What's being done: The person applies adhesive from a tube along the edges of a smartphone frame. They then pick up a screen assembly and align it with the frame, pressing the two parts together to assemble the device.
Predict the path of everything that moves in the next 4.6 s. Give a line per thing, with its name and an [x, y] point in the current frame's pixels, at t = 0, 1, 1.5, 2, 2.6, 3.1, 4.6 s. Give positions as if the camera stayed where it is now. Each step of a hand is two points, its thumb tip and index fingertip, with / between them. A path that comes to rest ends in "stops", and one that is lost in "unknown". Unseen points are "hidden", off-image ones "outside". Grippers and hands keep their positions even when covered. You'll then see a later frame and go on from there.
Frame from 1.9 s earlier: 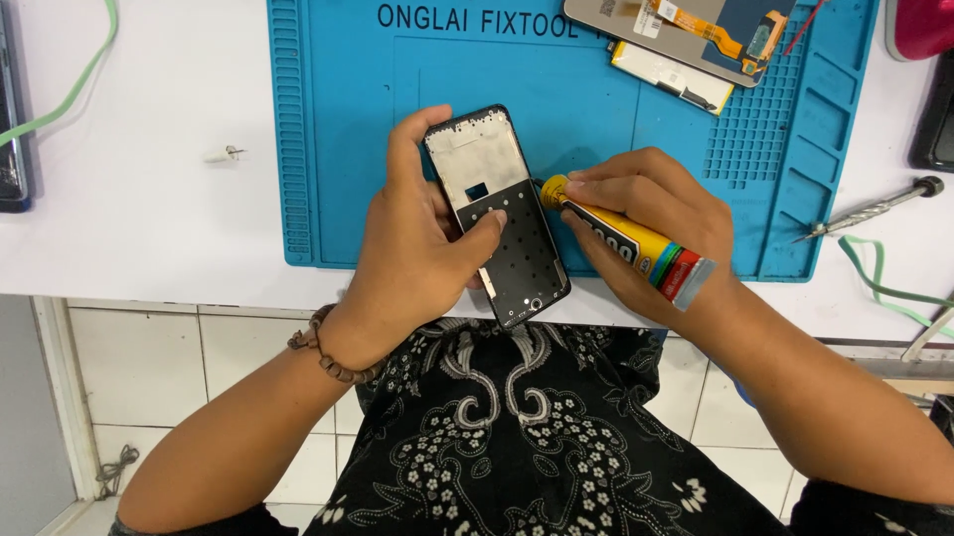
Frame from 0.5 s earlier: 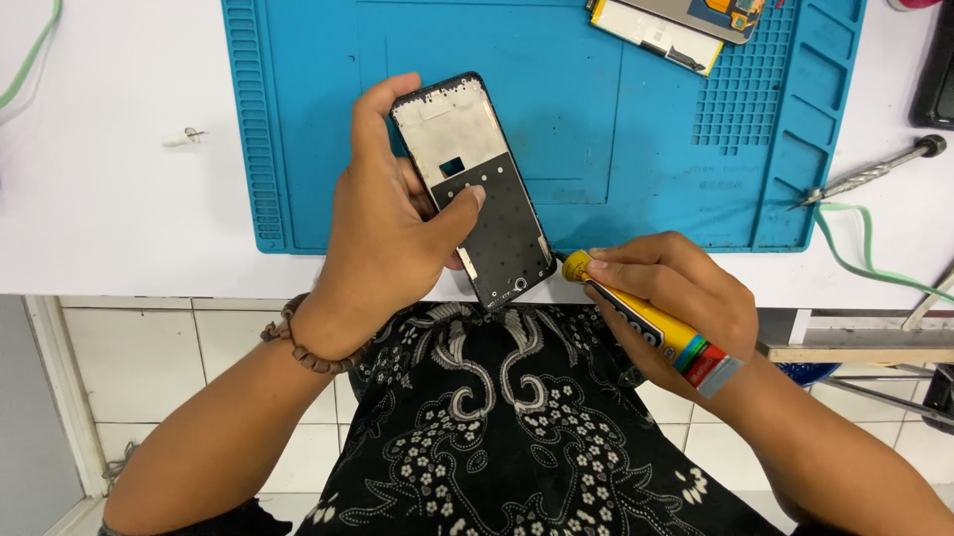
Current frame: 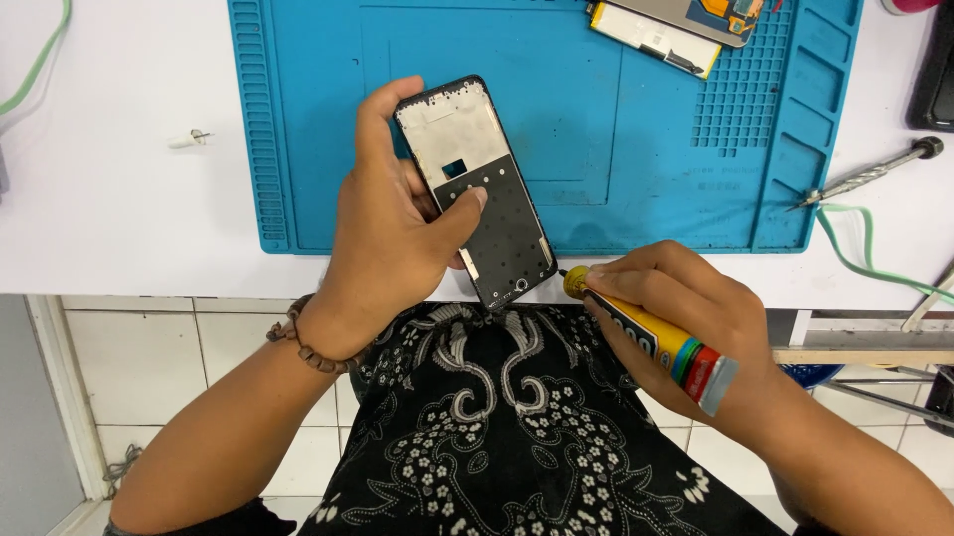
black and silver smartphone frame: [475, 191] [426, 95] stops
yellow T-7000 adhesive tube: [650, 337] [667, 154] [645, 155] [648, 160] [726, 166] [719, 158] [603, 194]
left hand: [482, 193]/[422, 90] [438, 102]/outside [439, 101]/[343, 0] [439, 103]/outside [440, 105]/outside [439, 103]/outside [445, 110]/[328, 15]
right hand: [587, 314]/[593, 284] [589, 180]/[627, 152] [568, 182]/[587, 165] [576, 175]/[592, 164] [651, 163]/[700, 139] [652, 164]/[694, 138] [529, 214]/[576, 170]

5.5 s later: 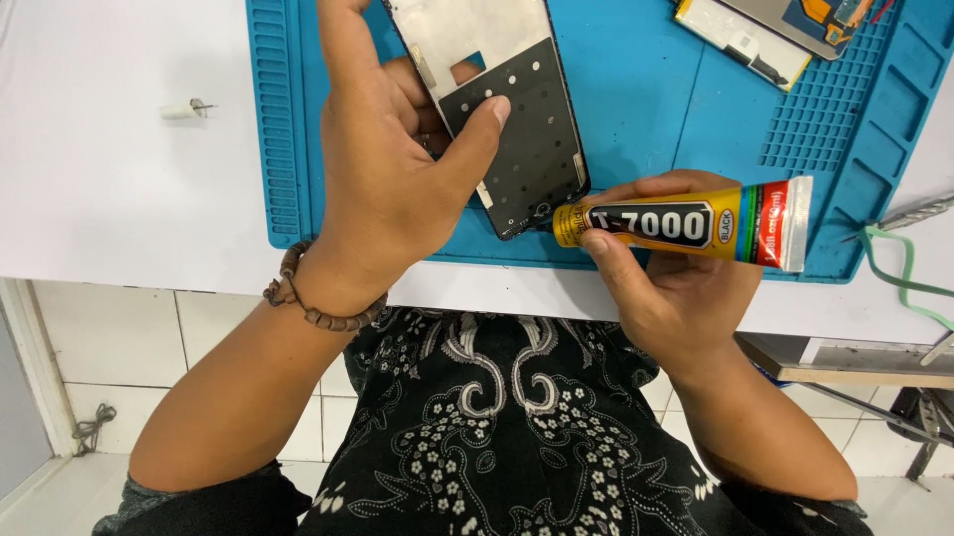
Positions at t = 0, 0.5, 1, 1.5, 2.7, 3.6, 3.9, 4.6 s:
black and silver smartphone frame: [487, 80] [488, 80] [455, 61] [448, 96] [439, 85] [445, 84] [421, 76] [415, 108]
yellow T-7000 adhesive tube: [681, 225] [712, 224] [843, 231] [834, 212] [667, 154] stops
left hand: [500, 100]/outside [500, 101]/outside [468, 79]/outside [465, 117]/outside [494, 129]/outside [485, 120]/outside [458, 98]/outside [457, 130]/[330, 7]
right hand: [589, 227]/[648, 189] [618, 218]/[682, 189] [776, 222]/[823, 196] [750, 224]/[775, 178] [588, 302]/[625, 278] [686, 342]/[730, 300] [893, 278]/[839, 194] [926, 185]/[922, 102]

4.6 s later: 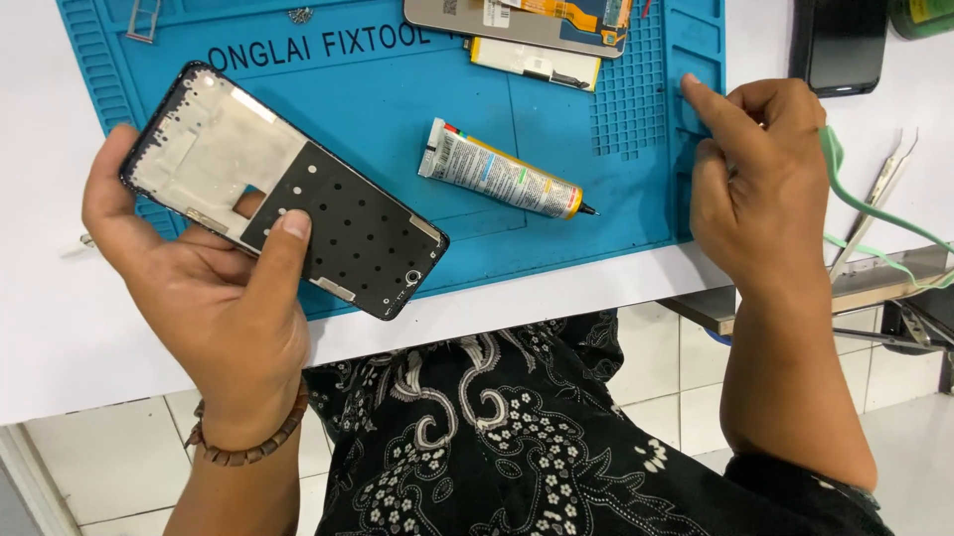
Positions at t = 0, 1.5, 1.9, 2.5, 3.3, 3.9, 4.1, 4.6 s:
black and silver smartphone frame: [283, 189] [335, 201] [373, 226] [444, 216] [425, 219] stops
yellow T-7000 adhesive tube: [502, 176] [492, 173] [711, 122] [780, 188] [689, 175] [513, 158] [493, 160] [441, 167]
left hand: [292, 205]/[129, 145] [326, 228]/[151, 139] [364, 252]/[255, 143] [384, 232]/[501, 163] [451, 298]/[451, 151] [334, 297]/[272, 187] [337, 294]/[276, 186] [338, 291]/[278, 197]
right hand: [727, 142]/[693, 78] [505, 222]/[498, 141] [680, 159]/[699, 100] [725, 207]/[769, 160] [646, 208]/[671, 140] [451, 186]/[452, 143] [430, 185]/[431, 147] [379, 189]/[376, 157]

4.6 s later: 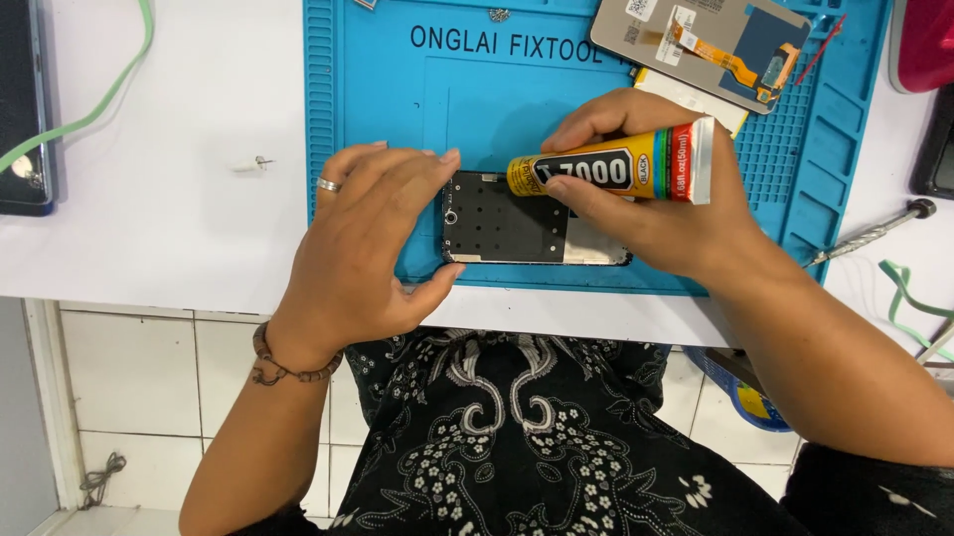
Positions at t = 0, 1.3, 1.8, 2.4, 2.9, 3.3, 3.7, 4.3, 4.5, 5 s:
yellow T-7000 adhesive tube: [611, 168] [608, 164] [619, 162] [688, 176] [720, 261] [724, 260] [734, 262] [605, 257] [567, 259] [564, 256]
right hand: [549, 175]/[557, 147] [546, 167]/[553, 144] [555, 167]/[561, 144] [609, 178]/[626, 147] [653, 265]/[665, 240] [659, 264]/[669, 241] [668, 260]/[679, 241] [542, 269]/[556, 231] [509, 274]/[515, 238] [507, 271]/[513, 239]

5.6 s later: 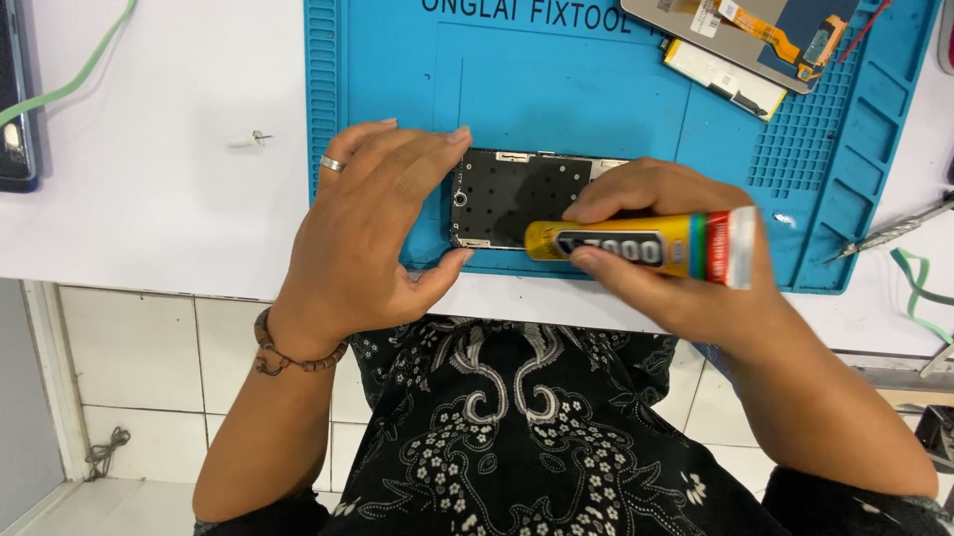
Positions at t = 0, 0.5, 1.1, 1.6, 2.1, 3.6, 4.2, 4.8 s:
yellow T-7000 adhesive tube: [641, 246] [769, 183] [769, 180] [845, 179] [842, 110] [697, 261] [661, 289] [715, 289]
small white tube cap with pin: [246, 140] [246, 140] [246, 140] [246, 140] [237, 135] [577, 267] [582, 271] [617, 279]
left hand: [471, 241]/[464, 143] [474, 241]/[468, 145] [474, 242]/[468, 145] [459, 263]/[449, 151] [228, 145]/[234, 136] [584, 280]/[586, 272] [604, 268]/[539, 309] [673, 325]/[671, 274]
right hand: [569, 256]/[582, 218] [703, 168]/[729, 145] [701, 165]/[726, 145] [828, 160]/[853, 136] [943, 257]/[858, 55] [633, 296]/[637, 211] [625, 309]/[632, 223] [667, 315]/[676, 230]

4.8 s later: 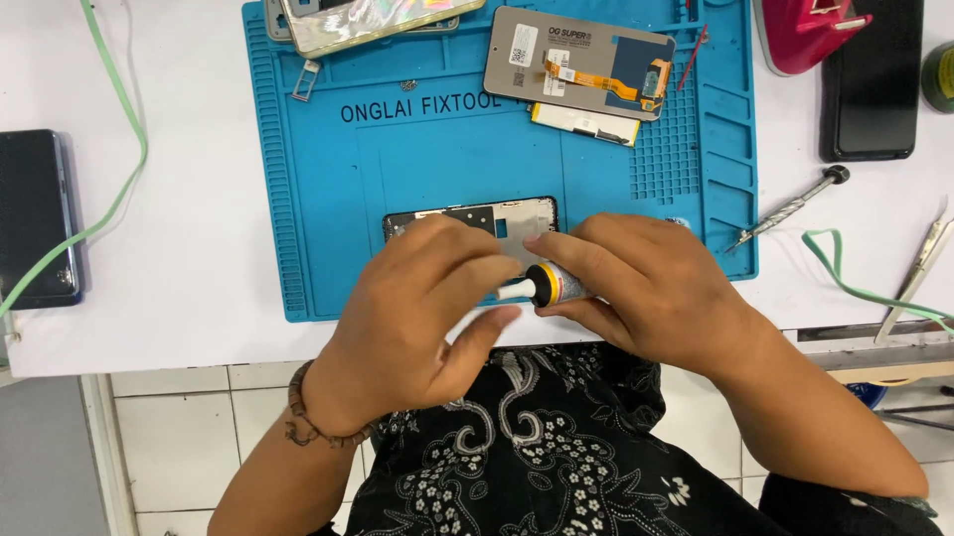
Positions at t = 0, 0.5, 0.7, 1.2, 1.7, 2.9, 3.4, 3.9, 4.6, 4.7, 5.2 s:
black and silver smartphone frame: [484, 231] [484, 231] [484, 231] [484, 231] [484, 231] [466, 254] [409, 268] [416, 267] [416, 243] [398, 240] [363, 251]
yellow T-7000 adhesive tube: [574, 281] [617, 245] [748, 137] [767, 134] hidden hidden hidden [780, 146] stops
small white tube cap with pin: [514, 290] [556, 236] [708, 94] [725, 91] hidden hidden hidden hidden [720, 86] stops
screen assembly with orange flex cable: [578, 64] [578, 64] [578, 64] [578, 64] [577, 62] [580, 67] [582, 109] [598, 125] [672, 115] [665, 105] [620, 130]
left hand: [517, 310]/[517, 273] [492, 369]/[477, 218] [403, 306]/[346, 200] [407, 300]/[376, 212] [405, 295]/[375, 214] [403, 306]/[376, 221] [373, 336]/[306, 224] [404, 344]/[366, 224] [423, 311]/[366, 176] [390, 313]/[317, 149] [298, 286]/[311, 127]
right hand: [547, 310]/[538, 242] [577, 278]/[572, 210] [724, 142]/[754, 114] [725, 132]/[786, 76] [574, 118]/[569, 3] [578, 118]/[571, 3] [567, 185]/[582, 51] [583, 194]/[615, 77] [692, 142]/[660, 82] [714, 127]/[668, 74] [684, 162]/[561, 134]

